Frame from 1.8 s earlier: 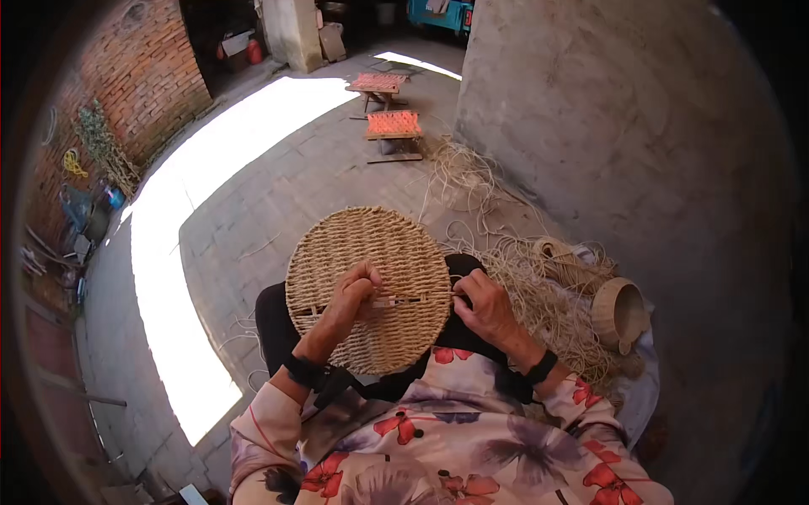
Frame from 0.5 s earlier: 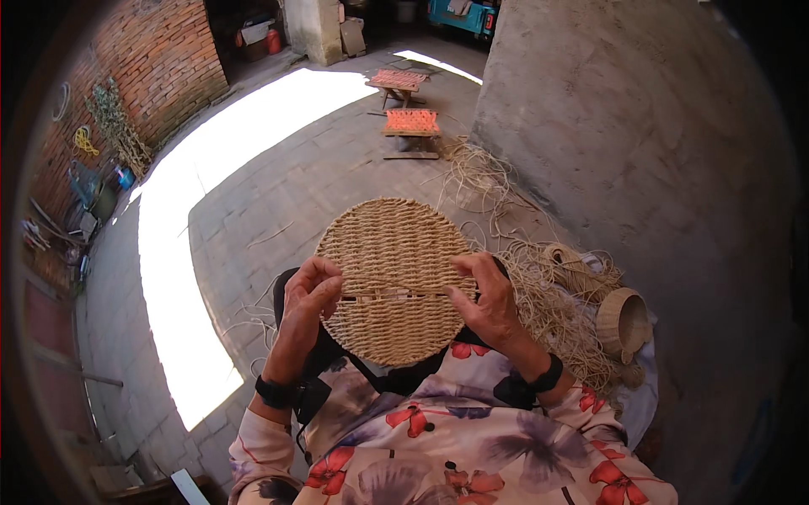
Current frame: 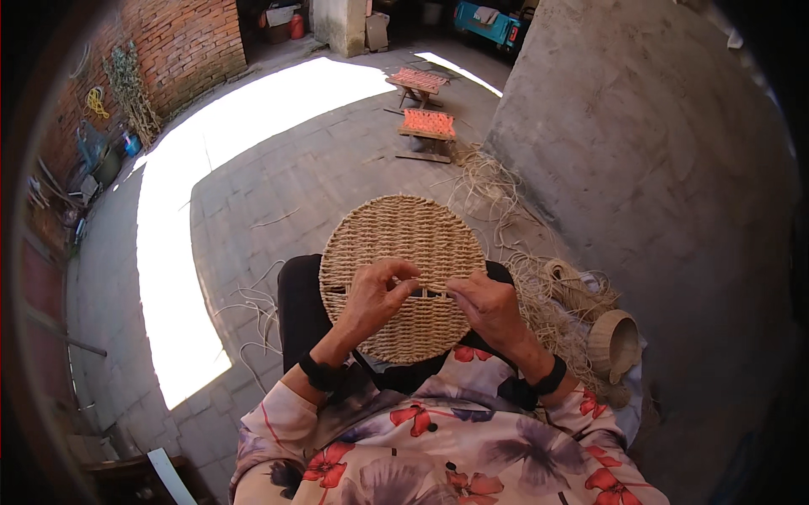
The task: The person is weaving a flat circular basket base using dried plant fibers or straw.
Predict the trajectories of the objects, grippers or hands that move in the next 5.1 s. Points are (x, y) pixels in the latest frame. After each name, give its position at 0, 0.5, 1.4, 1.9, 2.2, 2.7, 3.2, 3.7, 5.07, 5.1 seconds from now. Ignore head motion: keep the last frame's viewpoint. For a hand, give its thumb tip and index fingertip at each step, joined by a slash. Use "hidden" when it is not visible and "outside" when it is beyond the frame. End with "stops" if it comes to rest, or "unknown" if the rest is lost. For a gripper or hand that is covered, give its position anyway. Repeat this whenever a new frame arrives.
twisted straw weaving cord: (427, 288) (427, 290) (444, 300) (378, 287) (367, 293) (369, 291) (377, 297) (387, 304) (405, 293) (405, 292)
left hand: (412, 283)/(414, 273) (417, 291)/(416, 289) (404, 295)/(402, 288) (319, 270)/(315, 262) (306, 275)/(307, 266) (303, 281)/(306, 276) (325, 290)/(329, 286) (349, 299)/(350, 316) (386, 289)/(386, 281) (388, 290)/(389, 281)
right hand: (457, 294)/(452, 284) (435, 301)/(438, 301) (477, 268)/(485, 244) (474, 268)/(474, 269) (479, 267)/(477, 269) (464, 291)/(460, 284) (452, 297)/(453, 292) (463, 310)/(455, 302) (427, 297)/(428, 295) (426, 297)/(427, 295)

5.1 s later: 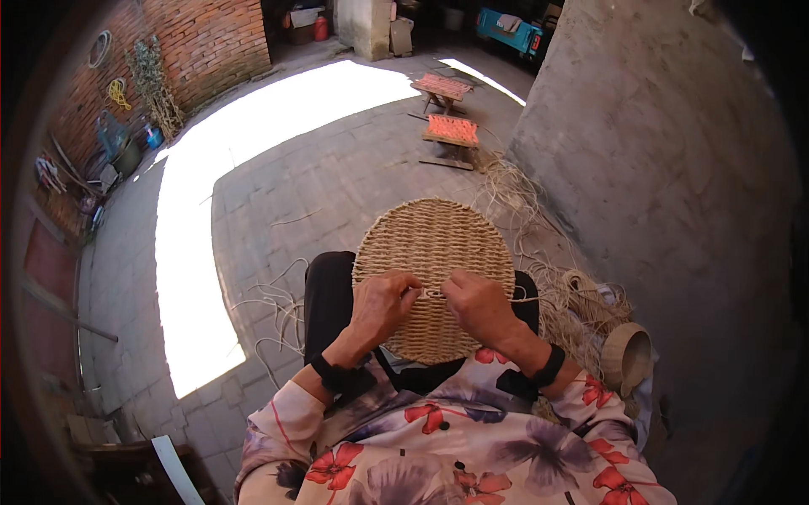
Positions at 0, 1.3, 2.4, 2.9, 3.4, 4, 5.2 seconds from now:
twisted straw weaving cord: (431, 293) (420, 287) (344, 288) (398, 286) (361, 287) (517, 300) (354, 277)
left hand: (414, 291)/(415, 282) (409, 292)/(404, 289) (310, 268)/(307, 253) (394, 295)/(382, 292) (363, 277)/(360, 270) (391, 294)/(384, 290) (327, 273)/(325, 258)
right hand: (451, 299)/(452, 297) (425, 295)/(424, 276) (487, 244)/(490, 231) (480, 245)/(487, 228) (484, 249)/(491, 233) (623, 306)/(622, 306) (513, 292)/(506, 289)

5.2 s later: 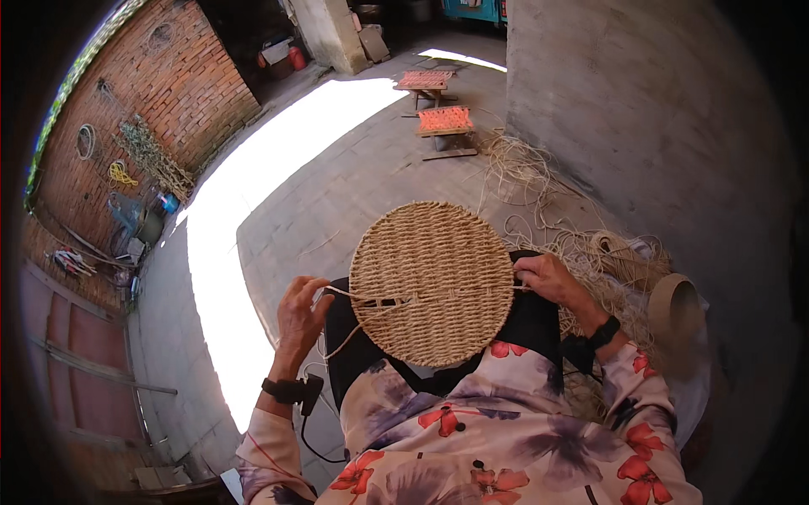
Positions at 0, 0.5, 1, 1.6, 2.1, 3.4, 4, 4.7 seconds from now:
twisted straw weaving cord: (354, 297) (381, 304) (303, 325) (404, 298) (296, 327) (309, 311) (376, 314) (356, 325)
left hand: (331, 299)/(326, 285) (371, 300)/(365, 303) (188, 345)/(180, 336) (392, 301)/(387, 301) (179, 348)/(177, 355) (239, 302)/(235, 305) (360, 339)/(351, 329) (408, 380)/(424, 363)
right hand: (520, 275)/(513, 273) (515, 276)/(507, 276) (520, 275)/(509, 275) (519, 274)/(510, 274) (521, 276)/(507, 273) (518, 278)/(508, 275) (447, 300)/(441, 295) (380, 333)/(376, 326)

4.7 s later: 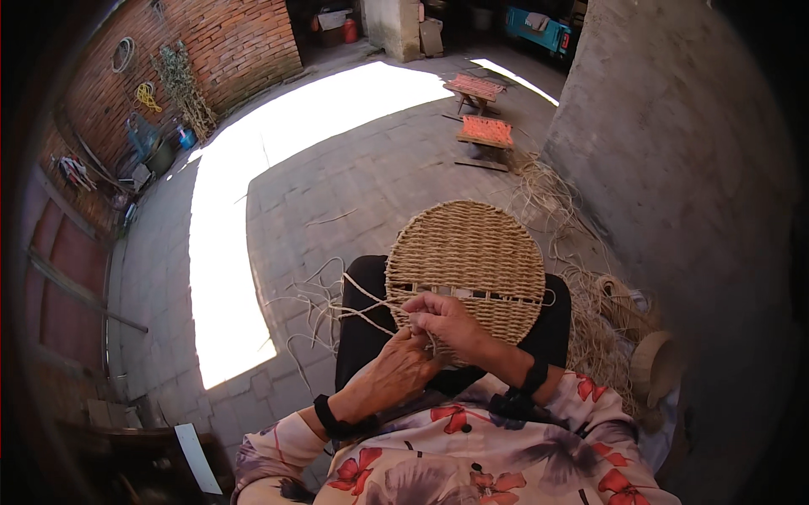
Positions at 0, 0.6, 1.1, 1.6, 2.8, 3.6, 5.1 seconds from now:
twisted straw weaving cord: (386, 304) (375, 284) (430, 257) (404, 304) (406, 308) (394, 334) (396, 331)
left hand: (426, 371)/(446, 358) (361, 295)/(357, 280) (430, 269)/(433, 271) (381, 282)/(377, 262) (392, 278)/(395, 259) (405, 288)/(394, 254) (395, 287)/(386, 256)
right hand: (409, 319)/(403, 310) (438, 323)/(435, 317) (451, 249)/(428, 246) (447, 291)/(447, 286) (434, 291)/(426, 286) (426, 298)/(419, 292) (415, 294)/(416, 290)

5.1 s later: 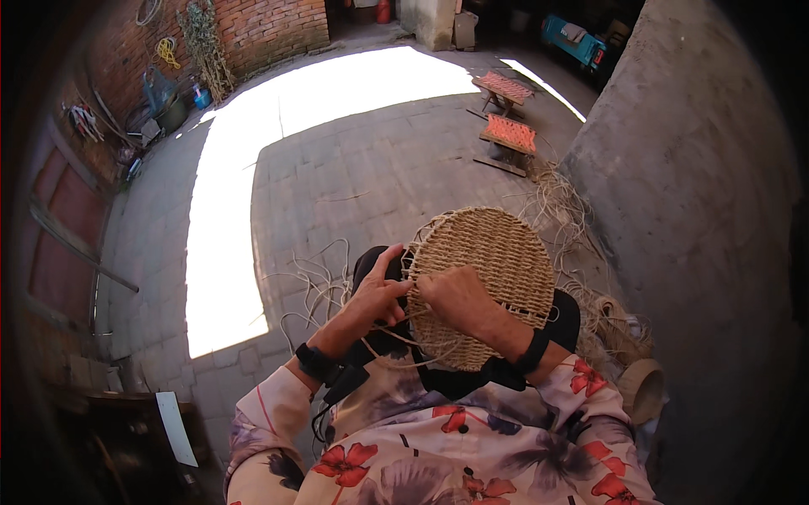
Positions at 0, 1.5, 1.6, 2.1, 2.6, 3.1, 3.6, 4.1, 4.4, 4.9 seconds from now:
round woven straw basket base: (482, 288) (456, 286) (479, 290) (472, 288) (483, 288) stops
twisted straw weaving cord: (404, 331) (266, 279) (301, 271) (329, 270) (393, 282) (412, 289) (408, 274) (386, 277) stops
left hand: (410, 286)/(402, 252) (146, 282)/(139, 275) (211, 267)/(203, 252) (258, 263)/(257, 273) (376, 285)/(375, 268) (402, 289)/(397, 283) (413, 285)/(411, 282) (417, 306)/(421, 289) (425, 310)/(428, 290) (431, 317)/(433, 297)
right hand: (428, 295)/(430, 291) (542, 291)/(544, 292) (557, 299)/(559, 300) (554, 298)/(557, 298) (473, 309)/(467, 296) (475, 312)/(466, 299) (449, 298)/(445, 290) (447, 298)/(440, 287) stops

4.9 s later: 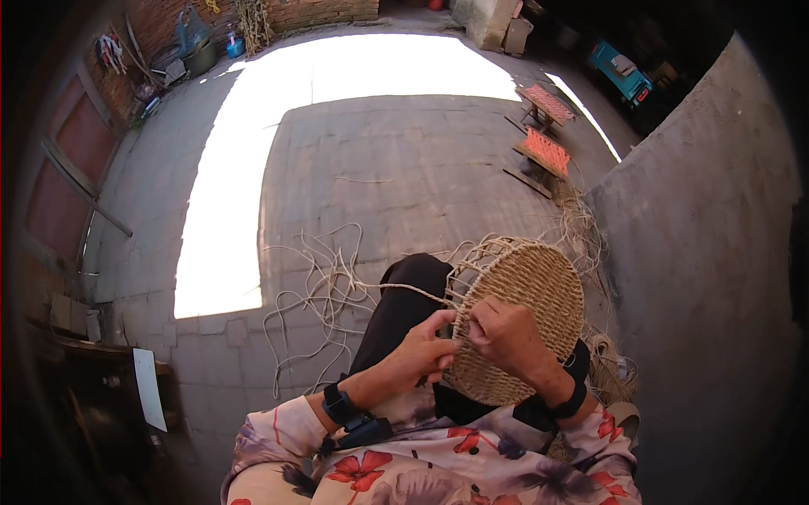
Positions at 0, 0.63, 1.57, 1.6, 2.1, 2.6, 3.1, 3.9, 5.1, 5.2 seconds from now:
twisted straw weaving cord: (423, 294) (403, 293) (448, 309) (448, 307) (450, 324) (390, 293) (423, 275) (405, 254) (443, 281) (445, 282)
left hand: (463, 346)/(466, 324) (446, 324)/(435, 305) (431, 298)/(435, 291) (434, 300)/(439, 294) (438, 331)/(439, 326) (318, 273)/(316, 276) (388, 262)/(370, 251) (350, 223)/(340, 221) (454, 308)/(455, 303) (456, 309)/(456, 302)
right hand: (476, 325)/(480, 322) (484, 327)/(485, 318) (487, 333)/(486, 329) (488, 333)/(486, 329) (492, 335)/(492, 332) (513, 332)/(510, 322) (469, 320)/(469, 308) (484, 325)/(482, 316) (501, 317)/(503, 310) (506, 323)/(505, 317)

